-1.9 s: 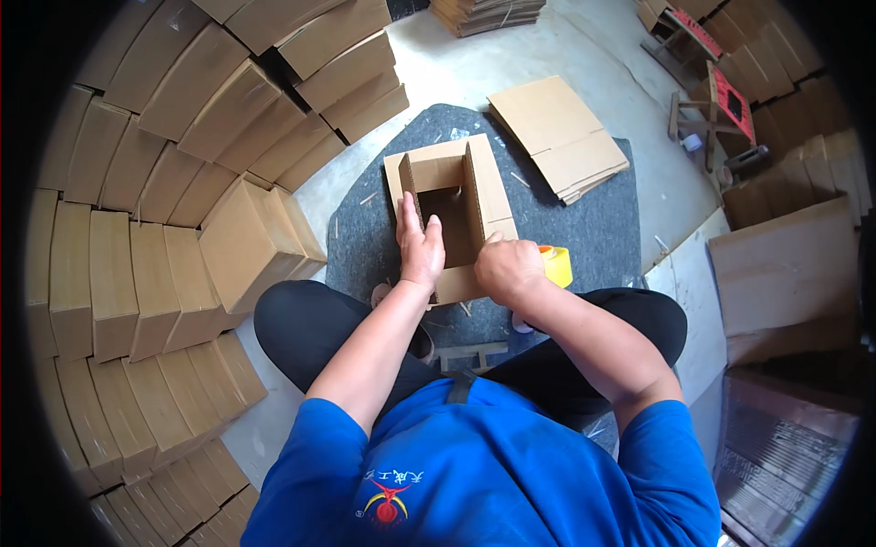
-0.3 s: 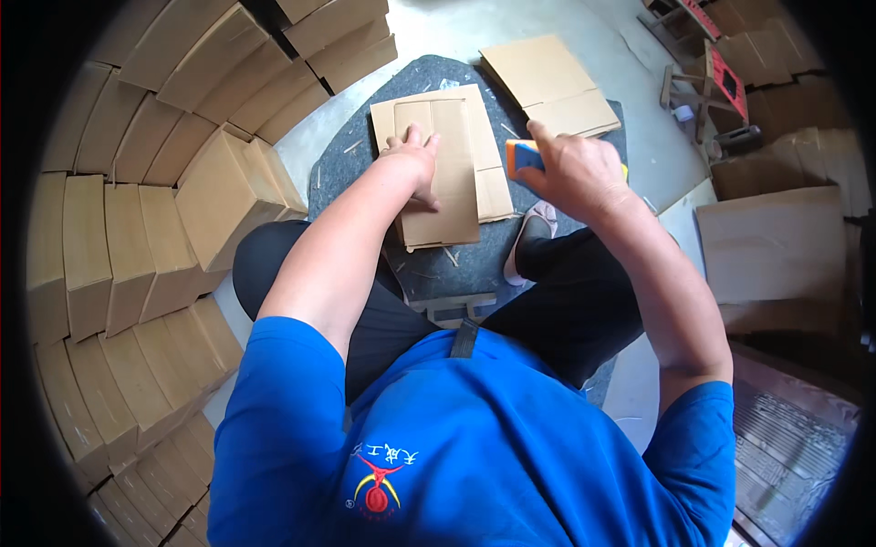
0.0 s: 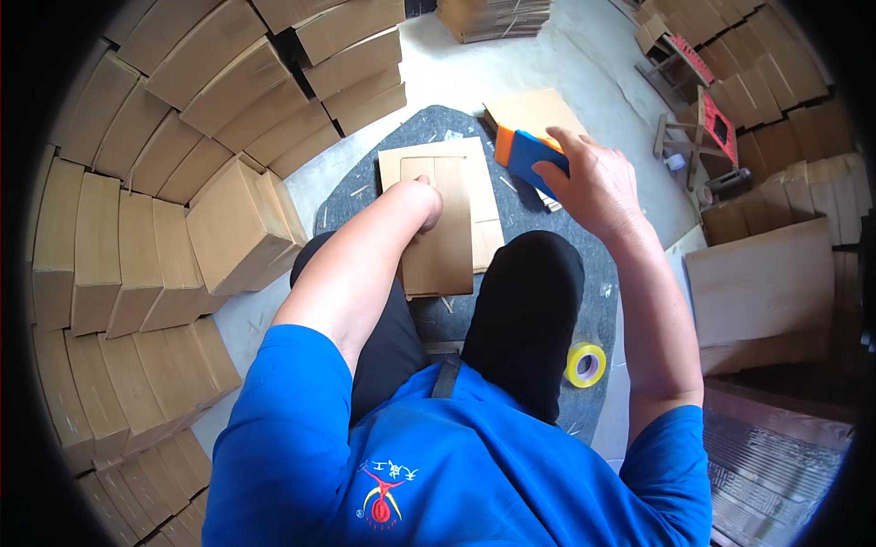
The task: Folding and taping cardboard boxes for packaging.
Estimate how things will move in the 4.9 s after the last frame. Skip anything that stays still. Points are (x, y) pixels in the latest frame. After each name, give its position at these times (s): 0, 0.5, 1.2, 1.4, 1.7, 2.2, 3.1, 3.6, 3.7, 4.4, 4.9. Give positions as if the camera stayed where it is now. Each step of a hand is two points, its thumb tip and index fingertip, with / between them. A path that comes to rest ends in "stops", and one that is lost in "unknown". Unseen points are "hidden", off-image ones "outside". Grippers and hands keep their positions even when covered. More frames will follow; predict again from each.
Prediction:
brown cardboard box: (441, 230) (435, 200) (404, 174) (404, 174) (404, 174) (423, 186) (435, 203) (434, 204) (434, 205) (434, 208) (437, 219)
blue and orange tape dispenser: (534, 160) (509, 167) (484, 174) (488, 171) (505, 172) (497, 177) (493, 174) (493, 172) (499, 170) (500, 182) (494, 187)
left hand: (419, 233)/(433, 193) (427, 219)/(430, 207) (443, 165)/(455, 160) (414, 158)/(418, 165) (392, 169)/(392, 177) (400, 184)/(401, 180) (474, 164)/(481, 173) (466, 164)/(473, 172) (466, 163)/(472, 171) (466, 162)/(471, 170) (399, 149)/(405, 144)
right hand: (542, 167)/(554, 137) (529, 155)/(528, 155) (498, 161)/(503, 158) (495, 159)/(505, 157) (506, 158)/(519, 157) (499, 162)/(511, 165) (496, 159)/(509, 162) (495, 156)/(508, 162) (501, 154)/(513, 161) (501, 177)/(519, 175) (482, 203)/(479, 169)

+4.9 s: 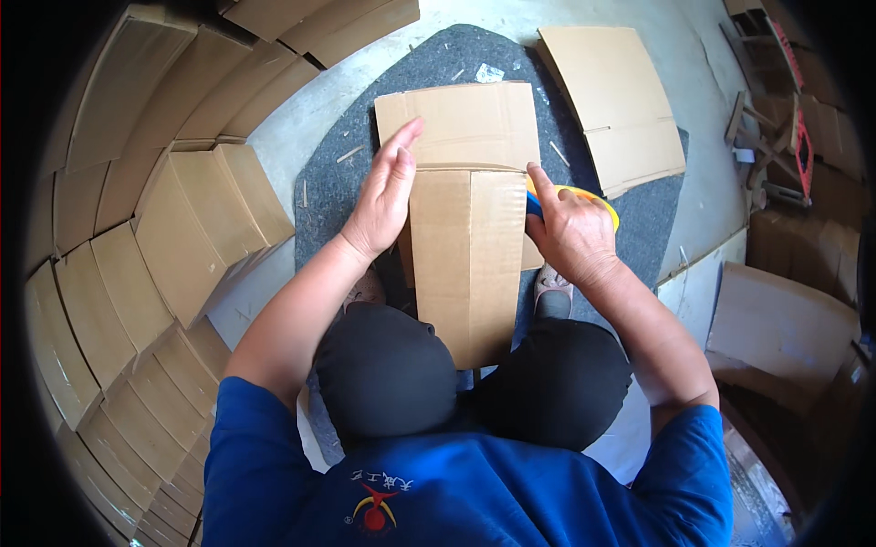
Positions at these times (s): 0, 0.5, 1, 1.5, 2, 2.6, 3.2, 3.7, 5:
brown cardboard box: (467, 260) (478, 252) (475, 304) (456, 263) (448, 269) (442, 270) (440, 272) (447, 272) (456, 315)
blue and orange tape dispenser: (554, 204) (582, 214) (582, 253) (580, 299) (576, 292) (563, 308) (543, 333) (547, 331) (570, 393)
left hand: (409, 150)/(419, 121) (389, 180)/(378, 163) (447, 290)/(449, 254) (475, 247)/(472, 188) (435, 369)/(446, 305) (431, 349)/(437, 327) (429, 355)/(434, 340) (448, 350)/(450, 321) (466, 368)/(467, 349)
right hand: (532, 223)/(536, 170) (549, 213)/(556, 195) (588, 255)/(608, 221) (489, 310)/(511, 237) (489, 313)/(504, 241) (491, 323)/(481, 276) (486, 347)/(464, 313) (503, 338)/(472, 311) (588, 414)/(601, 362)

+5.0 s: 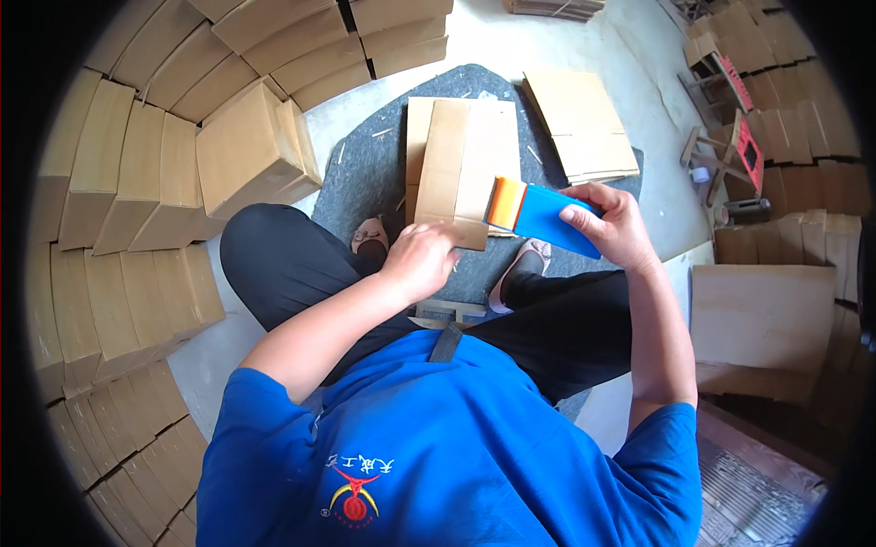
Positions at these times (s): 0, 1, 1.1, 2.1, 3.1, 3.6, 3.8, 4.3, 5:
brown cardboard box: (458, 171) (458, 171) (458, 171) (458, 171) (451, 177) (462, 181) (463, 183) (453, 179) (477, 171)
blue and orange tape dispenser: (542, 216) (530, 231) (528, 231) (512, 236) (512, 241) (537, 267) (536, 258) (467, 275) (562, 218)
left hand: (455, 243)/(457, 232) (397, 181)/(403, 202) (396, 176)/(401, 201) (394, 204)/(379, 185) (468, 261)/(451, 202) (411, 190)/(430, 188) (415, 190)/(439, 207) (448, 124)/(435, 101) (423, 146)/(401, 147)
right hand: (558, 215)/(562, 198) (534, 227)/(544, 213) (531, 226)/(542, 213) (514, 232)/(525, 218) (500, 240)/(519, 235) (487, 254)/(499, 214) (476, 248)/(494, 233) (459, 276)/(476, 265) (542, 215)/(556, 200)

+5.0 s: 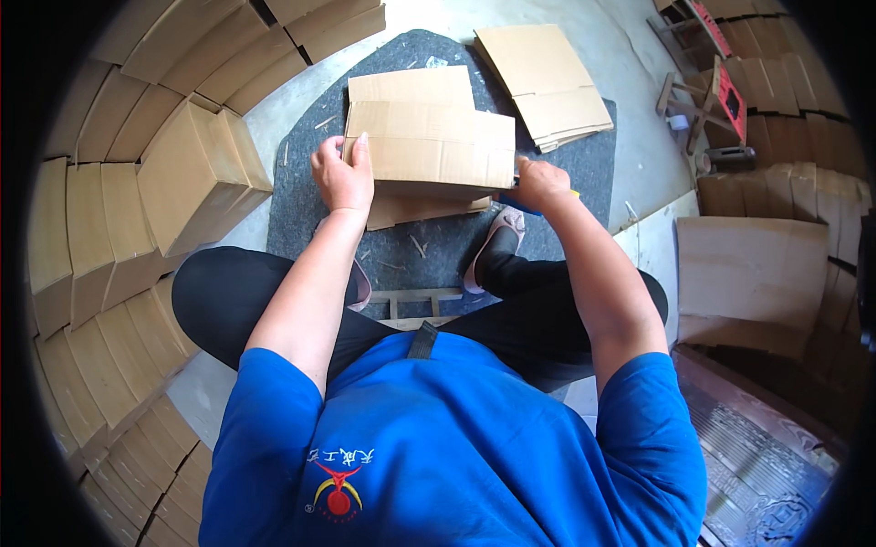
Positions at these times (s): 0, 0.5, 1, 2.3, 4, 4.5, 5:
brown cardboard box: (430, 153) (424, 152) (424, 152) (424, 152) (424, 152) (412, 148) (414, 141)
blue and orange tape dispenser: (531, 191) (554, 192) (503, 214) (429, 148) (430, 141) (417, 143) (428, 148)
left hand: (364, 137)/(341, 142) (421, 154)/(438, 169) (430, 177)/(463, 185) (329, 139)/(330, 143) (338, 162)/(336, 164) (340, 136)/(363, 150) (384, 140)/(358, 109)
right hand: (508, 191)/(522, 172) (564, 200)/(566, 167) (524, 220)/(517, 193) (431, 147)/(439, 105) (437, 137)/(449, 109) (427, 141)/(440, 112) (421, 144)/(453, 137)

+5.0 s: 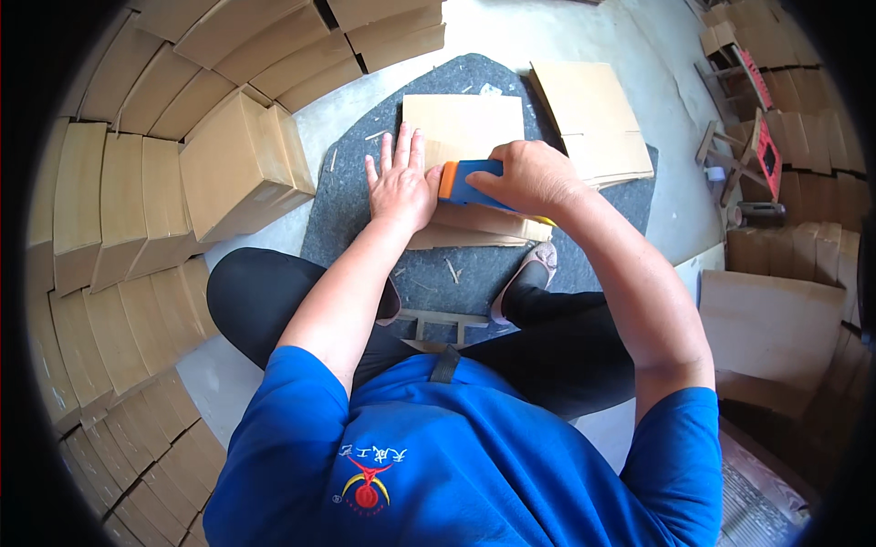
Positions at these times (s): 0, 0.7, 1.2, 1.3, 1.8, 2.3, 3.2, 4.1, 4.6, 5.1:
brown cardboard box: (465, 171) (478, 194) (466, 193) (469, 194) (469, 191) (465, 189) (484, 184) (190, 163) (191, 158) (189, 156)
blue and orange tape dispenser: (482, 185) (593, 215) (589, 217) (591, 220) (597, 227) (582, 246) (580, 271) (343, 150) (535, 184) (579, 200)
left hand: (437, 167)/(415, 131) (438, 172)/(410, 132) (559, 239)/(536, 173) (554, 236)/(537, 172) (541, 234)/(535, 174) (523, 244)/(549, 189) (428, 164)/(388, 144) (231, 221)/(211, 228) (209, 195)/(176, 209) (227, 142)/(200, 141)
right hand: (477, 182)/(506, 176) (600, 214)/(599, 201) (597, 216)/(597, 205) (600, 221)/(599, 206) (604, 229)/(610, 222) (544, 232)/(553, 202) (535, 245)/(570, 202) (322, 137)/(343, 92) (531, 172)/(550, 142) (582, 198)/(600, 164)

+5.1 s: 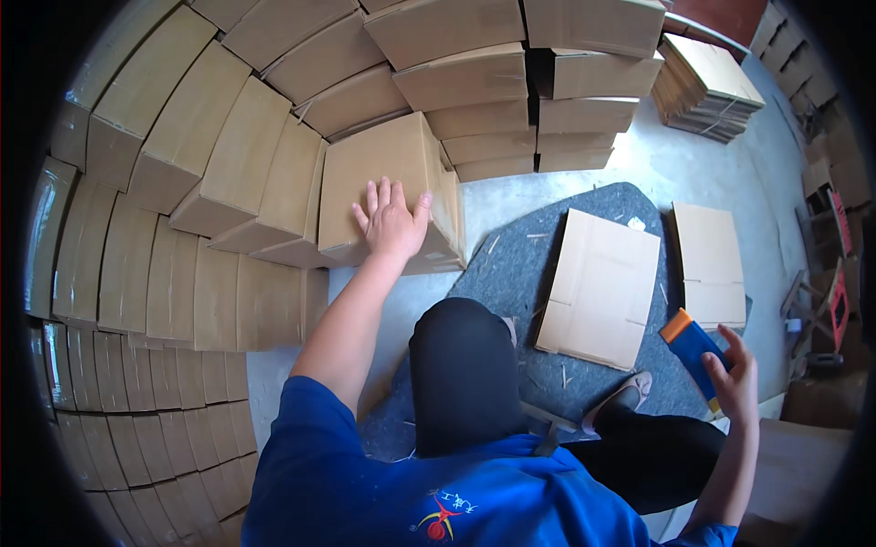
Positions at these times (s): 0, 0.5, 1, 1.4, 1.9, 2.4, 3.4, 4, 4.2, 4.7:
brown cardboard box: (381, 189) (396, 199) stops
blue and orange tape dispenser: (698, 353) (694, 339) (704, 355) (712, 383) (715, 384) (651, 375) (655, 391) (624, 396) (624, 397) (647, 404)
brown cardboard box: (600, 290) (600, 290) (600, 290) (599, 296) (615, 291) (616, 313) (614, 305) (617, 309) (614, 306) (607, 307)
left hand: (426, 198)/(394, 181) (398, 123)/(372, 125) (574, 268)/(570, 255) (569, 371)/(555, 340) (588, 335)/(579, 328) (586, 394)/(594, 348) (599, 275)/(588, 282) (604, 373)/(612, 350) (607, 372)/(608, 355) (641, 290)/(658, 263)
right hand: (703, 353)/(719, 326) (700, 341)/(715, 320) (706, 366)/(724, 337) (709, 397)/(732, 364) (717, 392)/(732, 360) (641, 342)/(651, 362) (640, 367)/(641, 372) (623, 369)/(620, 375) (620, 367)/(621, 378) (620, 381)/(616, 380)

